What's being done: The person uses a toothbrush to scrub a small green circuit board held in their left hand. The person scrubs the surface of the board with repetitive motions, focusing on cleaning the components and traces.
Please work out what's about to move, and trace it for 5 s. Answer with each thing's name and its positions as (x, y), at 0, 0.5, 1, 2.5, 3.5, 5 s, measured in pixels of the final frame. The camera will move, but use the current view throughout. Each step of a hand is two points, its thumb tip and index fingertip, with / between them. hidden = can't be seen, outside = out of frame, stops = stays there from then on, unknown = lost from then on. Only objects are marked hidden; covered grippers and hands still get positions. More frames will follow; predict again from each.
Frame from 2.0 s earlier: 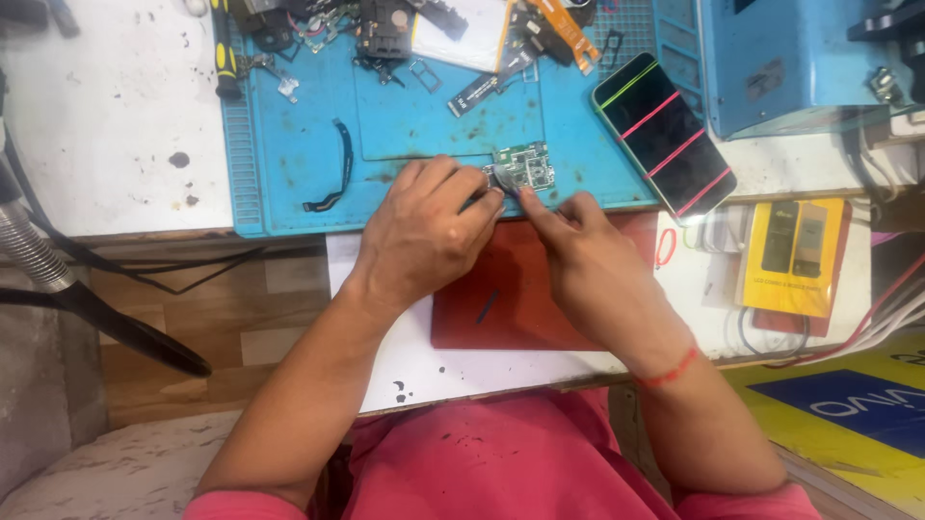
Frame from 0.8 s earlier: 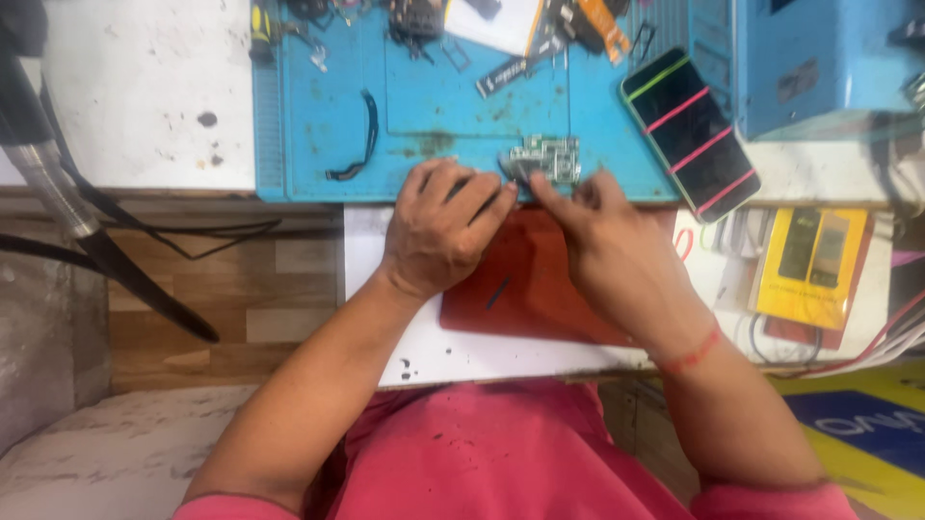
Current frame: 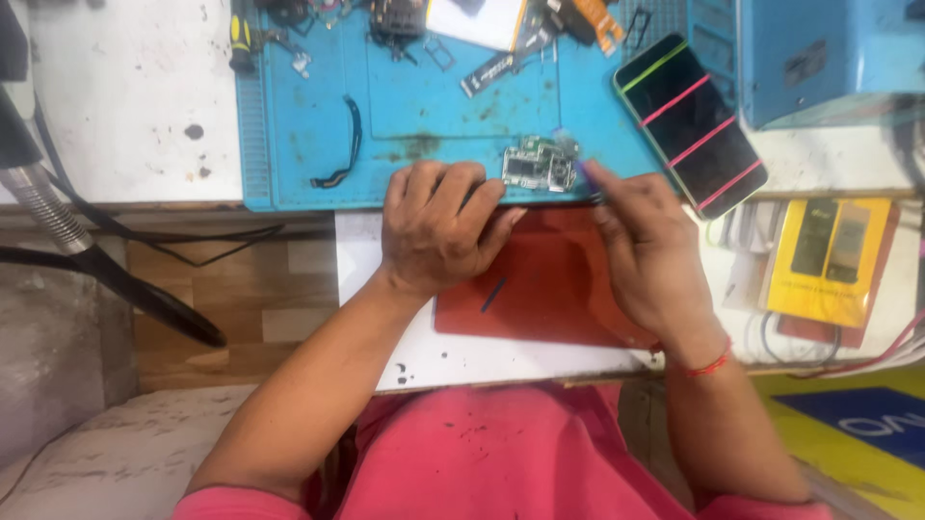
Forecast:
small green circuit board: (538, 166) (553, 156) (593, 172) (536, 184) (534, 188) (539, 178)
purple toothbrush: (587, 176) (579, 123) (655, 171) (562, 205) (542, 210) (545, 214)
left hand: (521, 203)/(497, 184) (518, 216)/(515, 171) (578, 236)/(583, 150) (524, 219)/(519, 151) (527, 221)/(518, 142) (521, 215)/(503, 160)
right hand: (600, 208)/(586, 158) (559, 180)/(584, 111) (584, 196)/(580, 180) (579, 254)/(561, 205) (565, 257)/(542, 208) (580, 258)/(554, 214)

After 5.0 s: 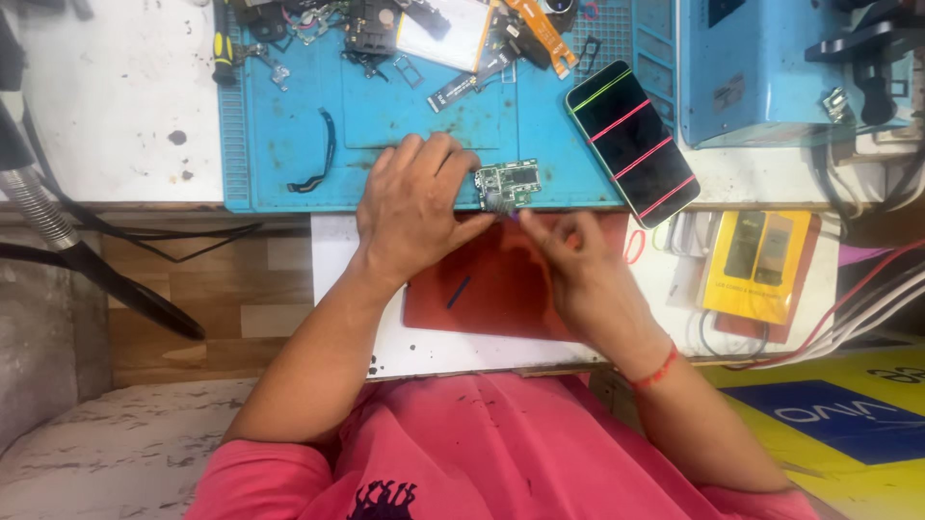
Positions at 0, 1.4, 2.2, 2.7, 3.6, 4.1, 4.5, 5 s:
small green circuit board: (507, 183) (510, 185) (518, 174) (513, 179) (514, 172) (521, 170) stops
purple toothbrush: (515, 217) (544, 181) (519, 191) (512, 199) (529, 191) (538, 181) (548, 181) (552, 171)
left hand: (492, 218)/(473, 167) (506, 215)/(477, 169) (507, 207)/(486, 157) (504, 210)/(478, 168) (508, 199)/(475, 165) (526, 197)/(484, 163) (524, 190)/(486, 145) (523, 191)/(485, 150)
right hand: (548, 258)/(523, 217) (569, 229)/(550, 176) (550, 245)/(525, 196) (541, 254)/(515, 203) (567, 236)/(537, 188) (562, 235)/(545, 183) (569, 233)/(556, 185) (574, 219)/(554, 173)

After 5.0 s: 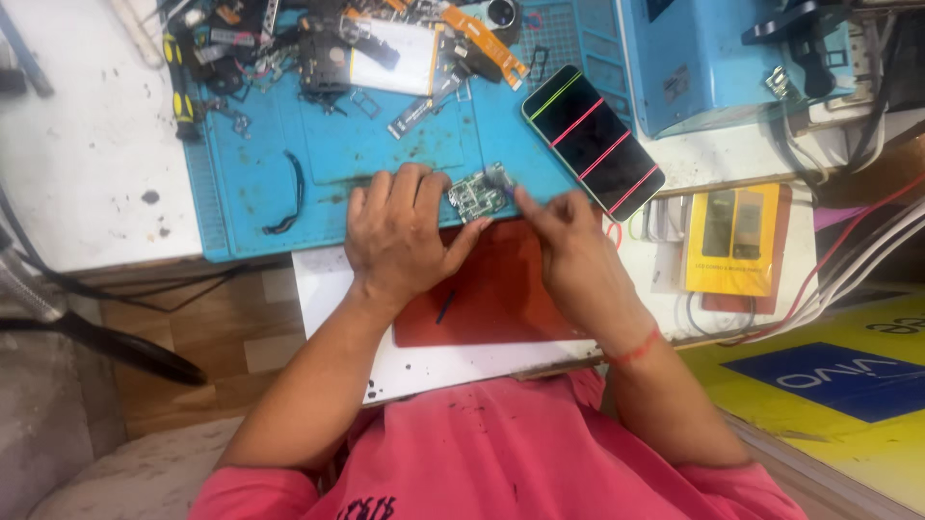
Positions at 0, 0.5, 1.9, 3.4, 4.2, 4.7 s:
purple toothbrush: (513, 191) (502, 209) (637, 271) (502, 194) (492, 178) (482, 211)
left hand: (486, 215)/(443, 181) (484, 217)/(442, 183) (486, 217)/(450, 178) (483, 216)/(445, 183) (479, 214)/(441, 179) (471, 219)/(429, 142)
right hand: (542, 234)/(515, 193) (540, 247)/(510, 209) (663, 249)/(674, 209) (522, 245)/(498, 205) (534, 250)/(499, 200) (527, 255)/(488, 208)

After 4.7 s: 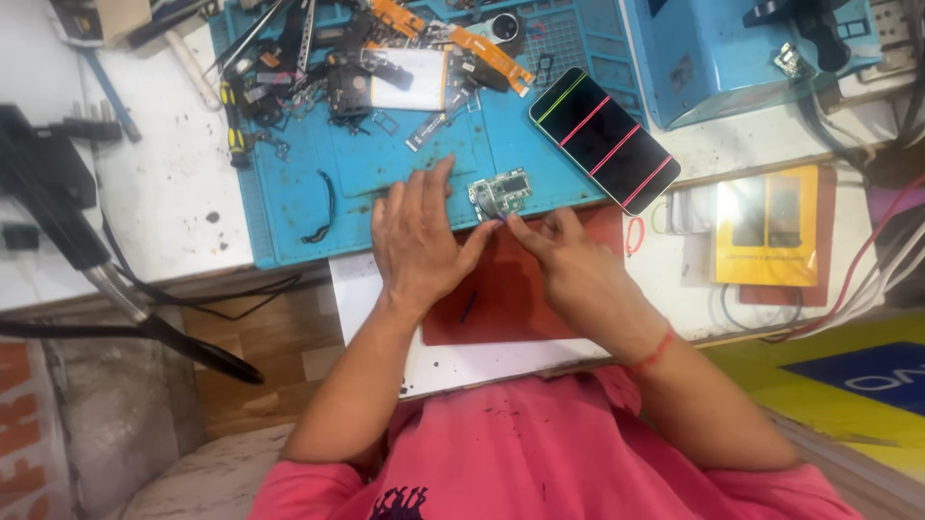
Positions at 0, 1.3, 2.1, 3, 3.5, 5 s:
purple toothbrush: (502, 218) (522, 210) (514, 206) (518, 202) (518, 187) (503, 223)
left hand: (492, 226)/(449, 158) (498, 217)/(465, 186) (502, 225)/(471, 191) (498, 225)/(465, 190) (498, 225)/(465, 191) (485, 225)/(457, 182)
right hand: (546, 258)/(506, 215) (553, 253)/(528, 209) (552, 252)/(516, 213) (552, 256)/(519, 208) (546, 231)/(520, 194) (539, 258)/(505, 218)

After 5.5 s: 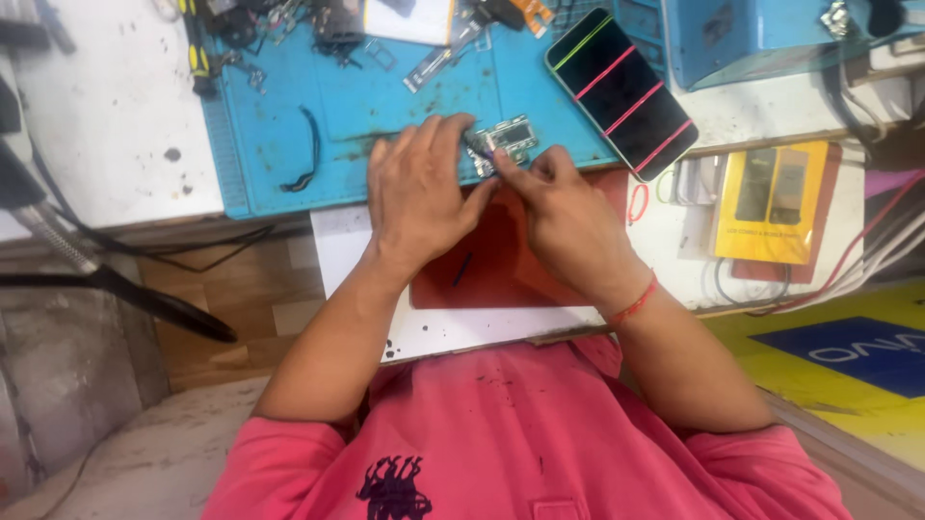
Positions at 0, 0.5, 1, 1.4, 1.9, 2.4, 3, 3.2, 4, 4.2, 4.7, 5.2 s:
small green circuit board: (502, 144) (506, 152) (511, 146) (515, 153) (514, 148) (514, 150) (513, 150) (516, 144) (513, 148) (510, 148) (523, 150) (515, 156)
purple toothbrush: (488, 153) (538, 155) (537, 173) (534, 187) (538, 187) (539, 191) (535, 192) (532, 184) (554, 130) (547, 143) (564, 131) (542, 174)
left hand: (493, 183)/(468, 122) (509, 187)/(474, 149) (514, 176)/(481, 142) (514, 183)/(485, 144) (514, 184)/(483, 143) (514, 181)/(486, 141) (512, 180)/(486, 141) (519, 182)/(487, 134) (511, 177)/(482, 143) (512, 173)/(482, 138) (517, 176)/(482, 141) (513, 187)/(481, 142)
right hand: (532, 201)/(502, 159) (570, 221)/(534, 176) (580, 224)/(549, 181) (558, 220)/(542, 186) (553, 215)/(546, 197) (555, 213)/(550, 197) (548, 212)/(542, 197) (549, 206)/(546, 190) (582, 194)/(552, 144) (577, 195)/(549, 151) (584, 171)/(562, 128) (570, 227)/(544, 185)

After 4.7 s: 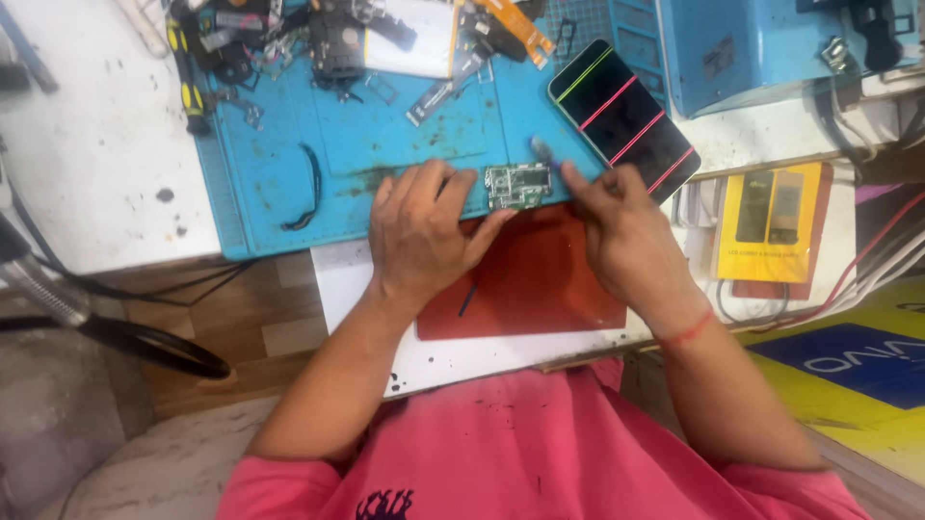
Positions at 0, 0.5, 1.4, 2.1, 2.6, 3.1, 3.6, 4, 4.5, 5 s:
small green circuit board: (517, 185) (509, 191) (507, 192) (499, 194) (504, 186) (499, 190) (499, 184) (501, 190) stops
purple toothbrush: (558, 165) (537, 206) (540, 203) (532, 184) (536, 183) (509, 202) (495, 201) (531, 181) (497, 241) (490, 280)
left hand: (511, 211)/(475, 177) (508, 222)/(474, 177) (509, 221)/(476, 194) (506, 223)/(467, 190) (506, 219)/(465, 185) (498, 221)/(462, 191) (496, 212)/(456, 169) (503, 215)/(465, 189) (504, 229)/(474, 189) (502, 223)/(470, 194)
right hand: (580, 204)/(556, 162) (567, 259)/(539, 218) (572, 240)/(546, 199) (561, 223)/(532, 181) (566, 223)/(534, 183) (542, 248)/(513, 200) (531, 243)/(505, 202) (564, 234)/(529, 189) (527, 263)/(500, 236) (501, 291)/(503, 276)

